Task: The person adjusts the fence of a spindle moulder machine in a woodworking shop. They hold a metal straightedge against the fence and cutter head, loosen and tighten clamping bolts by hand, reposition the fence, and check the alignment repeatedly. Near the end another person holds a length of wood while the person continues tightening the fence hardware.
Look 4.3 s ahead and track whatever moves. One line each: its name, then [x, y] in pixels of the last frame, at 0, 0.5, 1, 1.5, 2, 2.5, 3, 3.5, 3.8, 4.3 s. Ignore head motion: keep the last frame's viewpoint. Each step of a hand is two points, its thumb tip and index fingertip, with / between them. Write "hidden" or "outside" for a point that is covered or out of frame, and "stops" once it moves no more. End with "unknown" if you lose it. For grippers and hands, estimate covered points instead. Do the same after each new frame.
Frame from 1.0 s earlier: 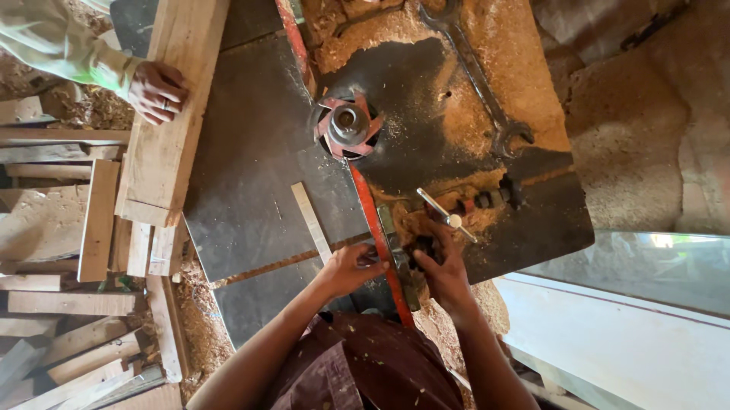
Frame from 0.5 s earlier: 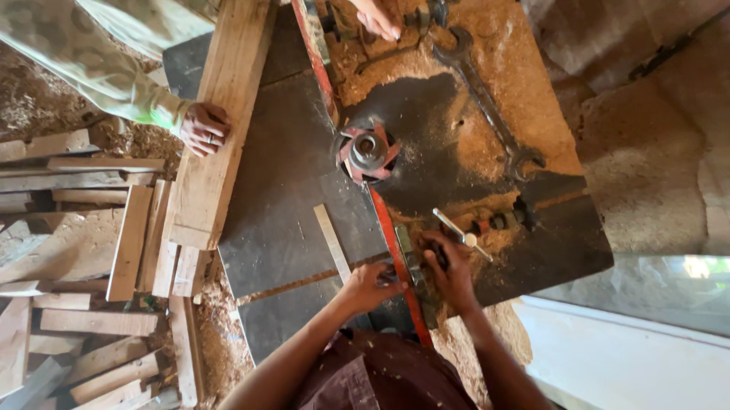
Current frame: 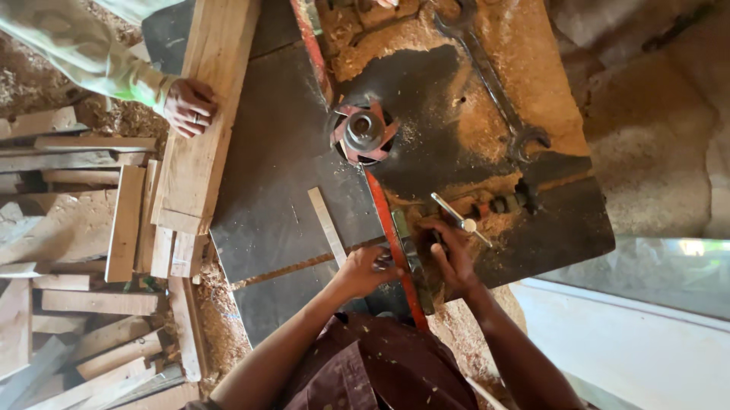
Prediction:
red metal fence bar: [396, 249] [390, 252] [388, 248] [397, 244] [410, 246] [420, 251] [416, 252] [398, 247] [403, 241] [407, 241]
left hand: [400, 274]/[391, 259] [396, 274]/[387, 259] [394, 268]/[384, 255] [403, 262]/[393, 254] [415, 261]/[402, 250] [426, 272]/[407, 260] [423, 271]/[409, 260] [401, 261]/[394, 251] [408, 255]/[398, 244] [412, 255]/[397, 239]
right hand: [433, 242]/[426, 225] [423, 232]/[424, 226] [421, 239]/[423, 229] [437, 218]/[434, 215] [449, 217]/[445, 220] [459, 213]/[460, 215] [455, 217]/[460, 224] [435, 223]/[434, 224] [445, 210]/[444, 222] [465, 229]/[462, 224]

